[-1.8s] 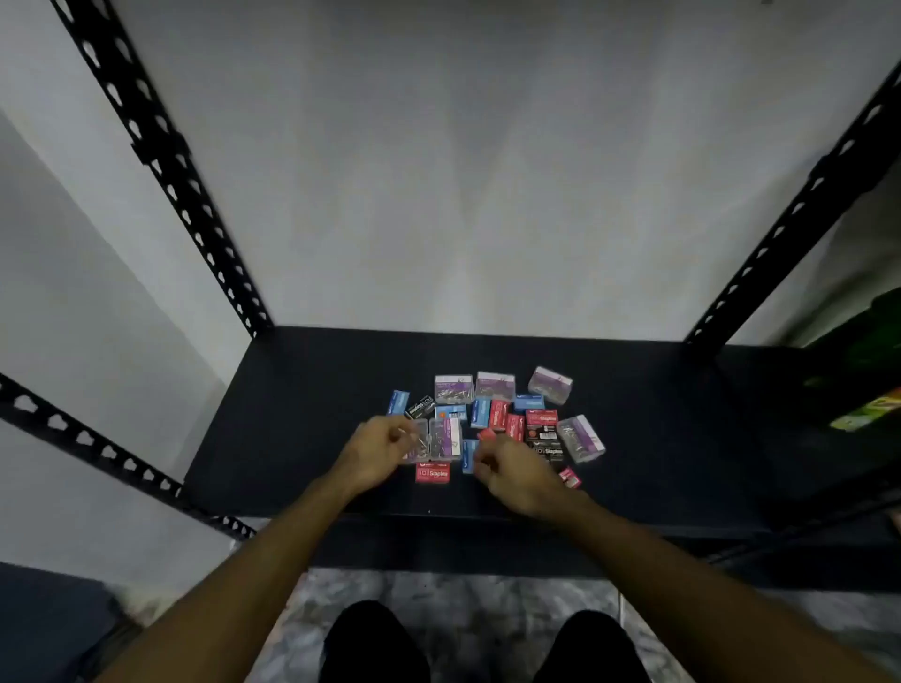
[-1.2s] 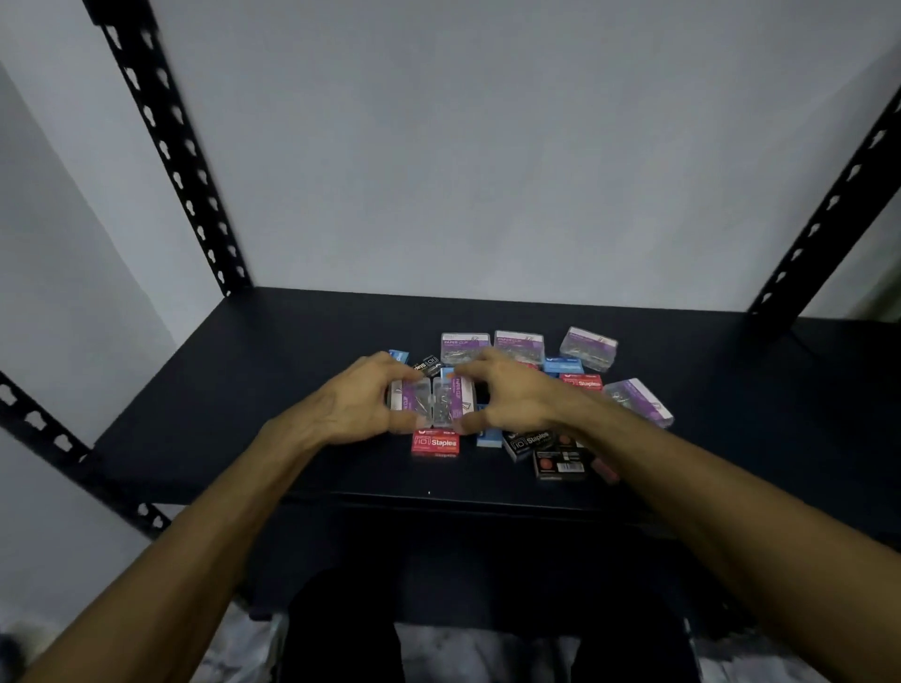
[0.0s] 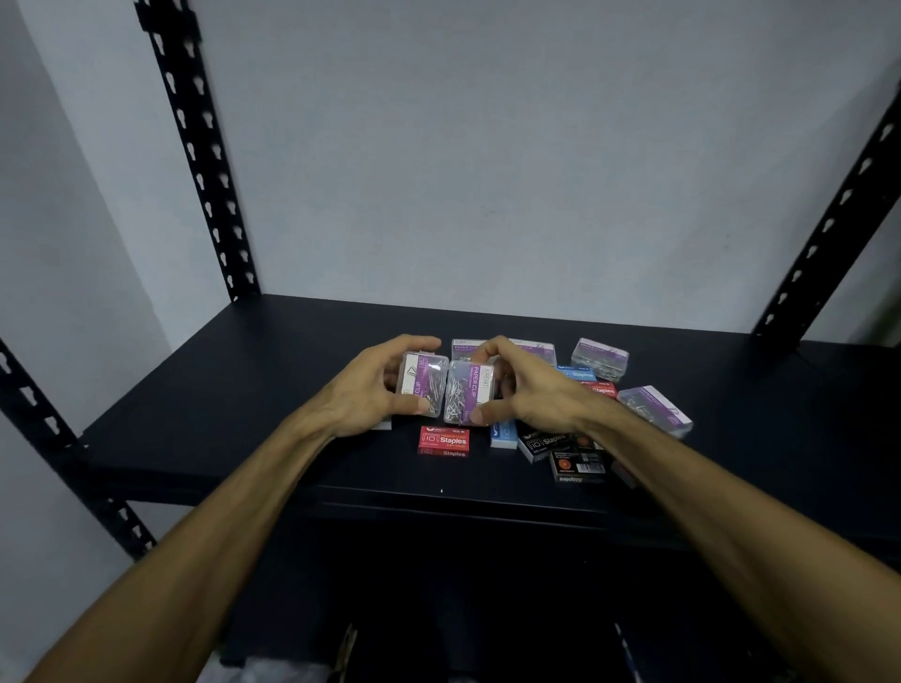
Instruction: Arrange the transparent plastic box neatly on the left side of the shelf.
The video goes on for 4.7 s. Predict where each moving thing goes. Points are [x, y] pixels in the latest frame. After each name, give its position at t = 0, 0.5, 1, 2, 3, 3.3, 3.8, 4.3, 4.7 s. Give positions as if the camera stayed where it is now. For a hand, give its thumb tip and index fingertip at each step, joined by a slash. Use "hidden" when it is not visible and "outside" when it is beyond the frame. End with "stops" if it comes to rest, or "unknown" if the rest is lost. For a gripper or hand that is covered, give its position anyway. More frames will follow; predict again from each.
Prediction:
clear paper clip box with purple label: [422, 383] [391, 346] [299, 335] [278, 333] stops
clear paper clip box with purple label: [469, 391] [462, 355] [372, 324] [338, 329] stops
clear paper clip box with purple label: [466, 348] [466, 348] [466, 348] [466, 348] [466, 348] [466, 348] [481, 349] [484, 345] [468, 332]
left hand: [430, 406]/[437, 346] [383, 352]/[392, 319] [296, 342]/[307, 317] [276, 342]/[287, 313] [416, 291]/[424, 279] [478, 338]/[478, 315] [484, 360]/[478, 340] [479, 357]/[487, 334] [457, 341]/[463, 322]
right hand: [479, 419]/[479, 370] [467, 366]/[464, 348] [379, 324]/[364, 304] [350, 322]/[332, 302] [517, 312]/[511, 301] [538, 345]/[534, 322] [534, 355]/[534, 340] [540, 359]/[545, 335] [535, 352]/[532, 324]

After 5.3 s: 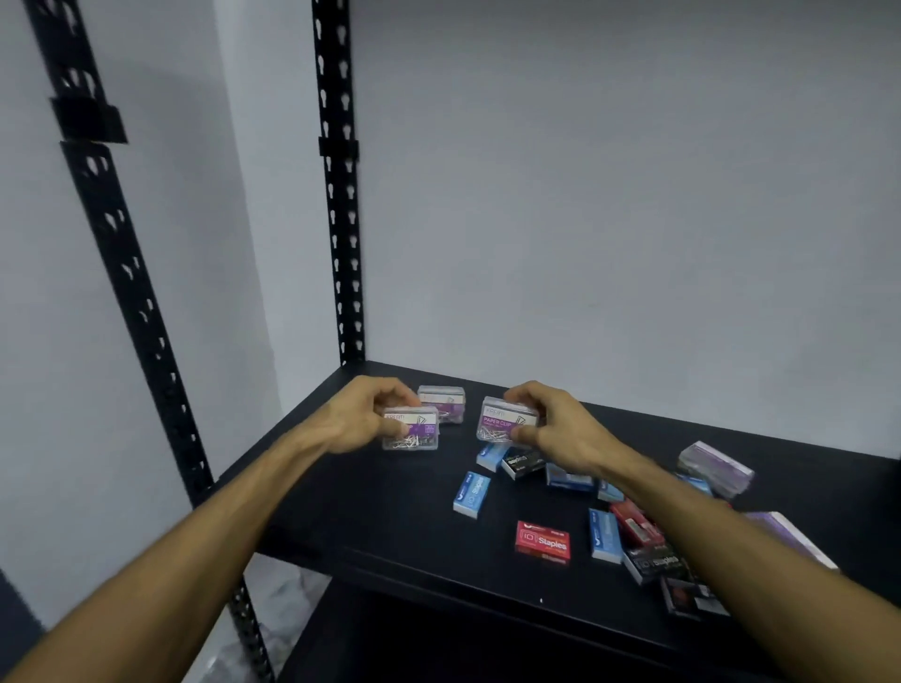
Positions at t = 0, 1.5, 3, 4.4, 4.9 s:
clear paper clip box with purple label: [411, 428] [381, 428] stops
clear paper clip box with purple label: [507, 421] [439, 432] stops
clear paper clip box with purple label: [717, 469] [717, 469] [727, 471] [665, 432] [494, 413]
clear paper clip box with purple label: [793, 538] [793, 538] [792, 537] [769, 479] [598, 435]
left hand: [401, 434]/[414, 411] [488, 397]/[486, 381] [724, 473]/[711, 437] [641, 441]/[657, 409] [480, 428]/[496, 393]
right hand: [512, 434]/[503, 401] [589, 438]/[583, 417] [783, 539]/[790, 525] [765, 495]/[762, 446] [603, 451]/[597, 406]

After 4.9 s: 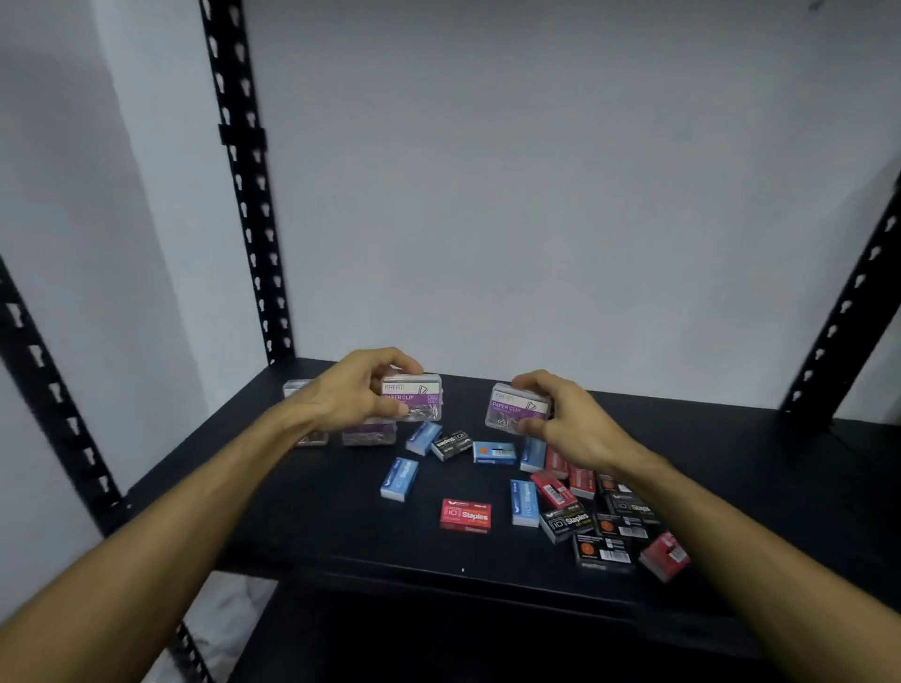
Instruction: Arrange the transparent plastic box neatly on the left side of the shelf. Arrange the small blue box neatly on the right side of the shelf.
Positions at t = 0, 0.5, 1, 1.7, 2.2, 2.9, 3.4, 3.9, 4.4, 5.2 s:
clear paper clip box with purple label: [412, 397] [279, 446] [262, 462] [265, 460] [270, 461] [287, 458] stops
clear paper clip box with purple label: [517, 410] [383, 439] [352, 460] [352, 459] [350, 459] [335, 453] stops
small blue staple box: [532, 453] [532, 453] [532, 453] [532, 453] [532, 453] [532, 453] [532, 453] [540, 448] [552, 443] [642, 429]
small blue staple box: [598, 450] [598, 450] [598, 450] [598, 450] [598, 450] [598, 450] [598, 450] [594, 449] [606, 449] [710, 447]
left hand: [403, 413]/[418, 378] [281, 463]/[297, 424] [268, 475]/[281, 439] [267, 474]/[281, 441] [279, 457]/[288, 431] [415, 383]/[419, 364] [544, 438]/[544, 415] [550, 460]/[536, 438] [549, 451]/[557, 425] [636, 431]/[640, 419]
right hand: [521, 424]/[515, 383] [386, 451]/[377, 409] [354, 469]/[343, 429] [354, 467]/[343, 424] [360, 459]/[357, 411] [508, 426]/[503, 413] [601, 430]/[595, 417] [600, 444]/[596, 426] [606, 445]/[605, 436] [720, 451]/[701, 435]

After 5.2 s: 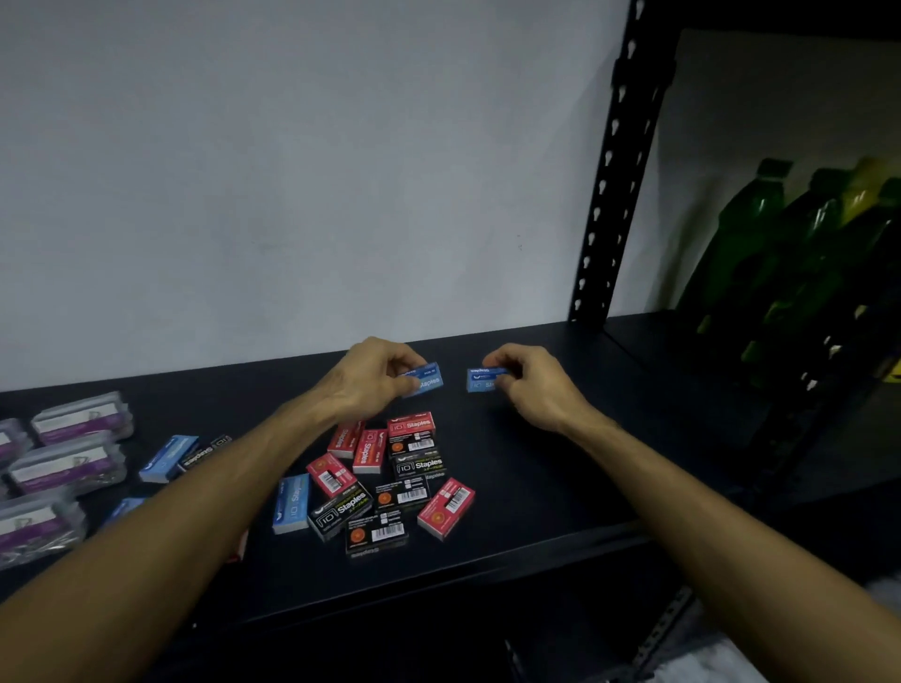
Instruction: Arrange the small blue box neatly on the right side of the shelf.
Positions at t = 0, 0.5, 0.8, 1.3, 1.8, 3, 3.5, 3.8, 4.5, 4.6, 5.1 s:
small blue staple box: [424, 377] [487, 374] [499, 370] stops
small blue staple box: [486, 379] [540, 368] [542, 364] [546, 366] hidden [548, 365] stops
small blue staple box: [169, 458] [169, 458] [169, 458] [169, 458] hidden [176, 448] [182, 446] [200, 443] [206, 441] stops
small blue staple box: [263, 450] [263, 450] [263, 450] [263, 450] [263, 450] [261, 453] [265, 452] [283, 444] [295, 424] stops
left hand: [419, 381]/[425, 366] [483, 372]/[490, 363] [494, 370]/[502, 362] [501, 373]/[500, 352] [370, 376]/[371, 361] [180, 443]/[187, 418] [178, 442]/[189, 427] [199, 444]/[220, 413] [217, 449]/[238, 410] [210, 455]/[236, 411] [220, 440]/[230, 423]
right hand: [501, 378]/[484, 368] [559, 367]/[539, 358] [561, 363]/[540, 358] [558, 366]/[546, 343] [516, 344]/[514, 329] [270, 461]/[262, 440] [274, 458]/[271, 437] [291, 447]/[290, 429] [311, 421]/[300, 397] [312, 423]/[298, 394] [308, 417]/[295, 403]

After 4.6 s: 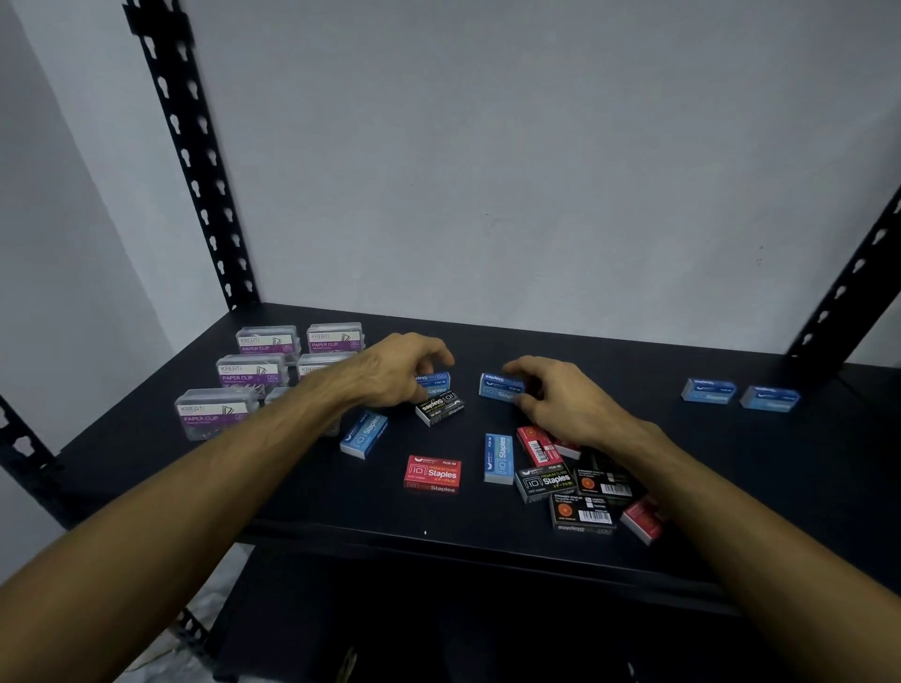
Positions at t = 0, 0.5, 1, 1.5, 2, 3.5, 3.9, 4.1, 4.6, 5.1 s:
small blue staple box: [434, 382] [437, 380] [512, 366] [656, 398] [726, 418] hidden [722, 421] stops
small blue staple box: [501, 387] [502, 387] [594, 383] [745, 417] [780, 428] [792, 427] stops
small blue staple box: [363, 434] [363, 434] [363, 434] [363, 434] [363, 434] [363, 434] [365, 433] [365, 433] [367, 432] [384, 436]
small blue staple box: [498, 458] [498, 458] [498, 458] [498, 458] [498, 458] [498, 458] [498, 458] [498, 458] [482, 455] [471, 446]
left hand: [427, 395]/[450, 363] [436, 384]/[443, 372] [507, 370]/[518, 355] [654, 400]/[665, 387] [719, 418]/[729, 403] [579, 399]/[587, 375] [438, 416]/[445, 387] [398, 428]/[405, 395] [375, 442]/[366, 405] [371, 448]/[385, 410]
right hand: [515, 391]/[503, 362] [511, 385]/[499, 369] [610, 386]/[594, 375] [771, 420]/[754, 414] [809, 433]/[783, 420] [663, 400]/[653, 380] [528, 424]/[518, 412] [497, 445]/[497, 424] [464, 467]/[470, 430] [466, 449]/[461, 417]

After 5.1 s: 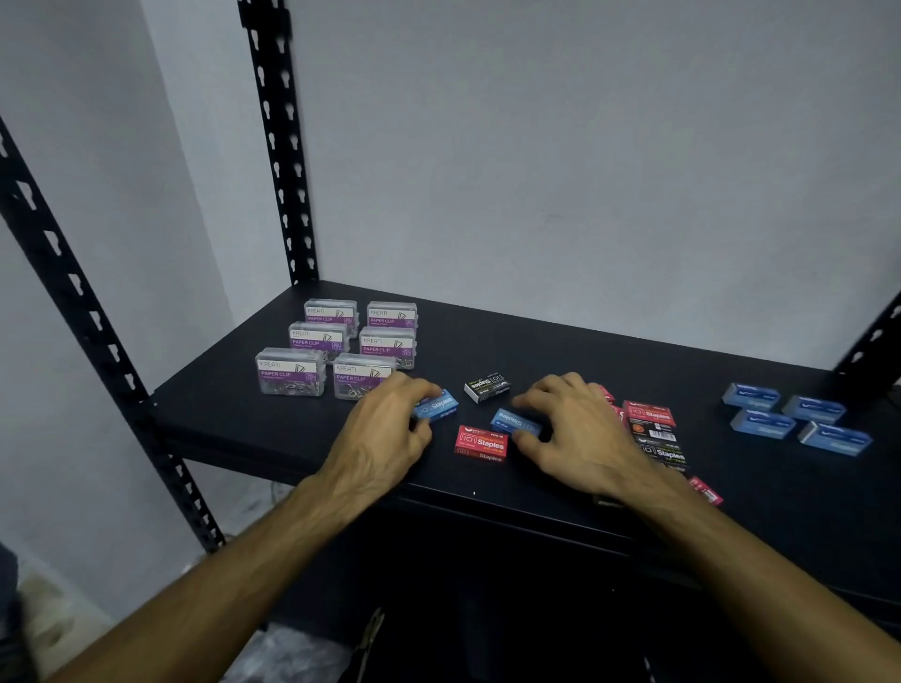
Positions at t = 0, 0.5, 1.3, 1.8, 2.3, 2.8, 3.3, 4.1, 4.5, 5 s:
small blue staple box: [435, 407] [445, 408] [454, 410] [461, 407] [461, 408] [481, 392] [665, 388] [805, 462] [809, 461] [797, 461]
small blue staple box: [515, 424] [515, 420] [536, 413] [534, 413] [527, 415] [537, 405] [731, 414] [861, 474] [855, 473] hidden
left hand: [425, 416]/[439, 382] [428, 423]/[454, 376] [453, 416]/[468, 392] [460, 410]/[473, 388] [461, 407]/[474, 382] [486, 395]/[499, 379] [660, 390]/[671, 375] [789, 458]/[801, 437] [798, 460]/[806, 433] [686, 385]/[680, 367]
right hand: [513, 424]/[508, 397] [515, 426]/[515, 406] [532, 413]/[533, 405] [525, 420]/[530, 412] [528, 414]/[518, 400] [546, 402]/[534, 391] [741, 416]/[729, 401] [877, 478]/[863, 466] [868, 473]/[855, 452] [816, 412]/[806, 391]

